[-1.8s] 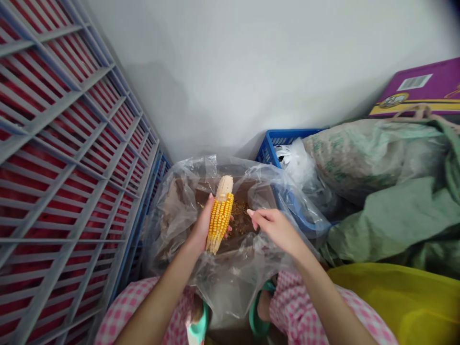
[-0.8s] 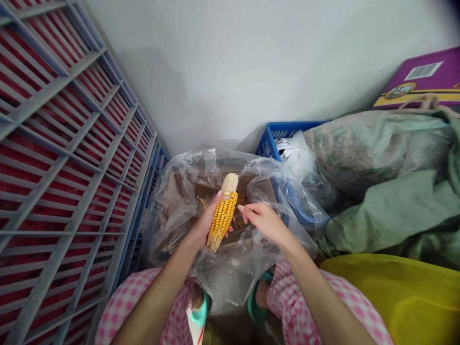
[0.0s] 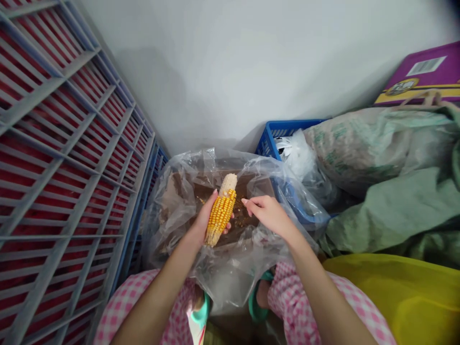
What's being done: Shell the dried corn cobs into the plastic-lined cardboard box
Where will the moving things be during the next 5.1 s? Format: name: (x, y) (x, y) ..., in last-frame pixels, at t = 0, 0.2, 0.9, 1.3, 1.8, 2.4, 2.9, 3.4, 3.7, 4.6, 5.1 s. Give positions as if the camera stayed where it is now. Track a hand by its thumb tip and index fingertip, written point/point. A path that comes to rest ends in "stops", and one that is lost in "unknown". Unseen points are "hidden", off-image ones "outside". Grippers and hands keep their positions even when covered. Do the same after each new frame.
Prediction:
partly shelled yellow corn cob: (221, 210) (223, 211) (223, 212) (228, 215) (221, 213) (219, 209) (227, 213) (221, 209) (225, 210) (231, 216) (228, 213)
left hand: (217, 192)/(233, 204) (221, 194)/(234, 208) (218, 194)/(235, 206) (226, 197)/(240, 212) (217, 194)/(237, 205) (216, 193)/(230, 202) (228, 199)/(231, 201) (216, 192)/(231, 203) (221, 194)/(236, 205) (227, 200)/(239, 216) (224, 198)/(238, 211)
right hand: (243, 200)/(252, 217) (243, 203)/(252, 220) (247, 198)/(258, 216) (249, 203)/(260, 219) (241, 198)/(249, 215) (244, 198)/(253, 216) (244, 205)/(253, 221) (246, 199)/(258, 216) (246, 203)/(256, 221) (245, 208)/(256, 224) (249, 207)/(261, 223)

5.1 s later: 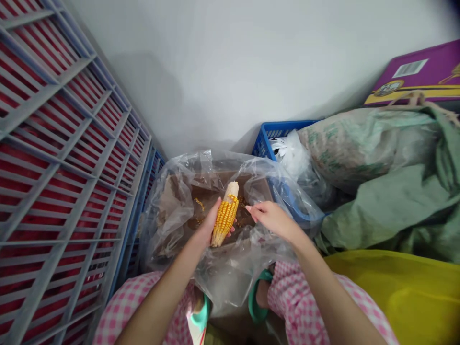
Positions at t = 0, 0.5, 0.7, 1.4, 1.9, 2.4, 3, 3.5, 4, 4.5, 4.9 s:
partly shelled yellow corn cob: (226, 214) (227, 216) (226, 216) (222, 211) (224, 215) (222, 211) (225, 217) (226, 213) (223, 213) (228, 216) (238, 229)
small green-handled screwdriver: (246, 206) (245, 210) (241, 212) hidden hidden (245, 203) (238, 204) (249, 202) (240, 201) (262, 196) (249, 198)
left hand: (221, 199)/(235, 211) (224, 200)/(237, 215) (223, 200)/(234, 213) (216, 198)/(232, 208) (218, 202)/(236, 213) (216, 199)/(230, 209) (221, 203)/(237, 216) (220, 200)/(235, 214) (220, 204)/(236, 214) (221, 201)/(238, 217) (233, 211)/(249, 232)
right hand: (245, 207)/(258, 222) (244, 211)/(256, 228) (240, 212)/(250, 227) (242, 206)/(253, 221) (238, 209)/(246, 225) (245, 203)/(257, 219) (238, 204)/(247, 220) (250, 202)/(264, 218) (240, 200)/(247, 218) (246, 194)/(251, 196) (237, 196)/(243, 188)

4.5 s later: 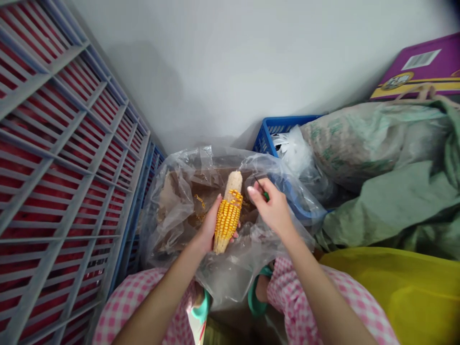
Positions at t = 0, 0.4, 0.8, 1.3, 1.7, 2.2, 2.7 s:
partly shelled yellow corn cob: (229, 213) (239, 225) (241, 232) stops
small green-handled screwdriver: (264, 193) (250, 195) (247, 191) (251, 192) stops
left hand: (221, 197)/(239, 213) (233, 207)/(250, 229) (236, 209)/(245, 221) (237, 207)/(248, 214) (237, 207)/(248, 216) (237, 207)/(247, 215) (240, 209)/(244, 212)
right hand: (247, 190)/(252, 192) (238, 192)/(243, 184) (235, 190)/(239, 187) (243, 186)/(242, 191) (237, 190)/(244, 198) stops

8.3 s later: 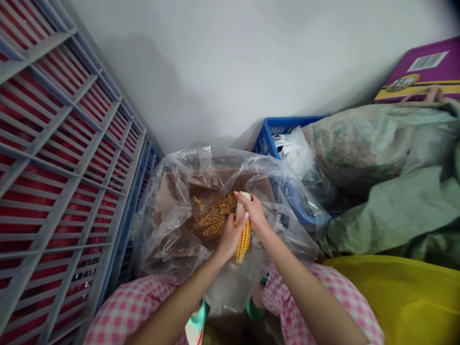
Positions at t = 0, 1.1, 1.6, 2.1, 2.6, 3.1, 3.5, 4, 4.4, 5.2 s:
partly shelled yellow corn cob: (243, 230) (241, 229) (243, 229) (229, 214) (230, 209) (226, 214) stops
small green-handled screwdriver: (252, 197) (252, 198) (252, 197) (253, 196) (256, 208) (241, 213) (243, 204) (242, 207) (249, 203) (240, 199)
left hand: (243, 213)/(244, 218) (237, 213)/(242, 222) (243, 212)/(244, 217) (235, 204)/(236, 204) (239, 210)/(226, 204) (234, 219)/(221, 211) (237, 215)/(225, 213) (240, 220)/(226, 212) (236, 214)/(223, 209) (233, 212)/(230, 208)
right hand: (237, 194)/(239, 197) (236, 193)/(239, 195) (237, 191)/(242, 196) (250, 189)/(246, 194) (251, 206)/(251, 217) (238, 211)/(245, 224) (242, 204)/(249, 217) (242, 205)/(247, 220) (250, 202)/(260, 217) (241, 199)/(249, 212)

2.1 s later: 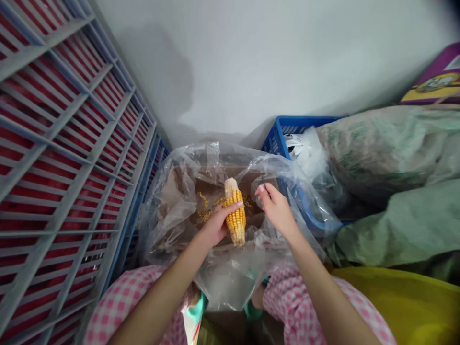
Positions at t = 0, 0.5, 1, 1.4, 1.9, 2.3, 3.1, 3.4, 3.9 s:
small green-handled screwdriver: (260, 196) (262, 208) (247, 212) (249, 203) (248, 206) (255, 202) (246, 198) (251, 200) (242, 197)
left hand: (241, 203)/(242, 202) (245, 208)/(232, 201) (239, 218)/(226, 209) (242, 214)/(229, 210) (244, 219)/(231, 210) (242, 213)/(228, 207) (238, 210)/(236, 206) (240, 209)/(231, 205) (236, 207)/(233, 207)
right hand: (258, 188)/(253, 193) (257, 205)/(256, 216) (243, 210)/(250, 223) (248, 203)/(254, 217) (248, 204)/(252, 219) (256, 201)/(266, 217) (248, 197)/(255, 212) (254, 199)/(264, 215) (246, 199)/(251, 213)

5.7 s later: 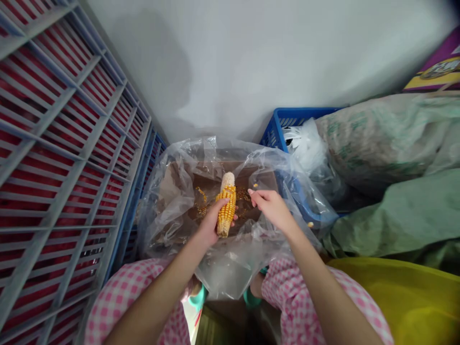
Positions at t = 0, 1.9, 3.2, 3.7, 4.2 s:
partly shelled yellow corn cob: hidden (237, 222) (229, 196) (224, 191) (229, 195)
small green-handled screwdriver: (249, 192) (253, 188) (251, 184) (249, 203) (250, 200)
right hand: (248, 191)/(255, 208) (238, 184)/(238, 191) (251, 181)/(245, 186) (244, 201)/(244, 208) (251, 201)/(251, 206)

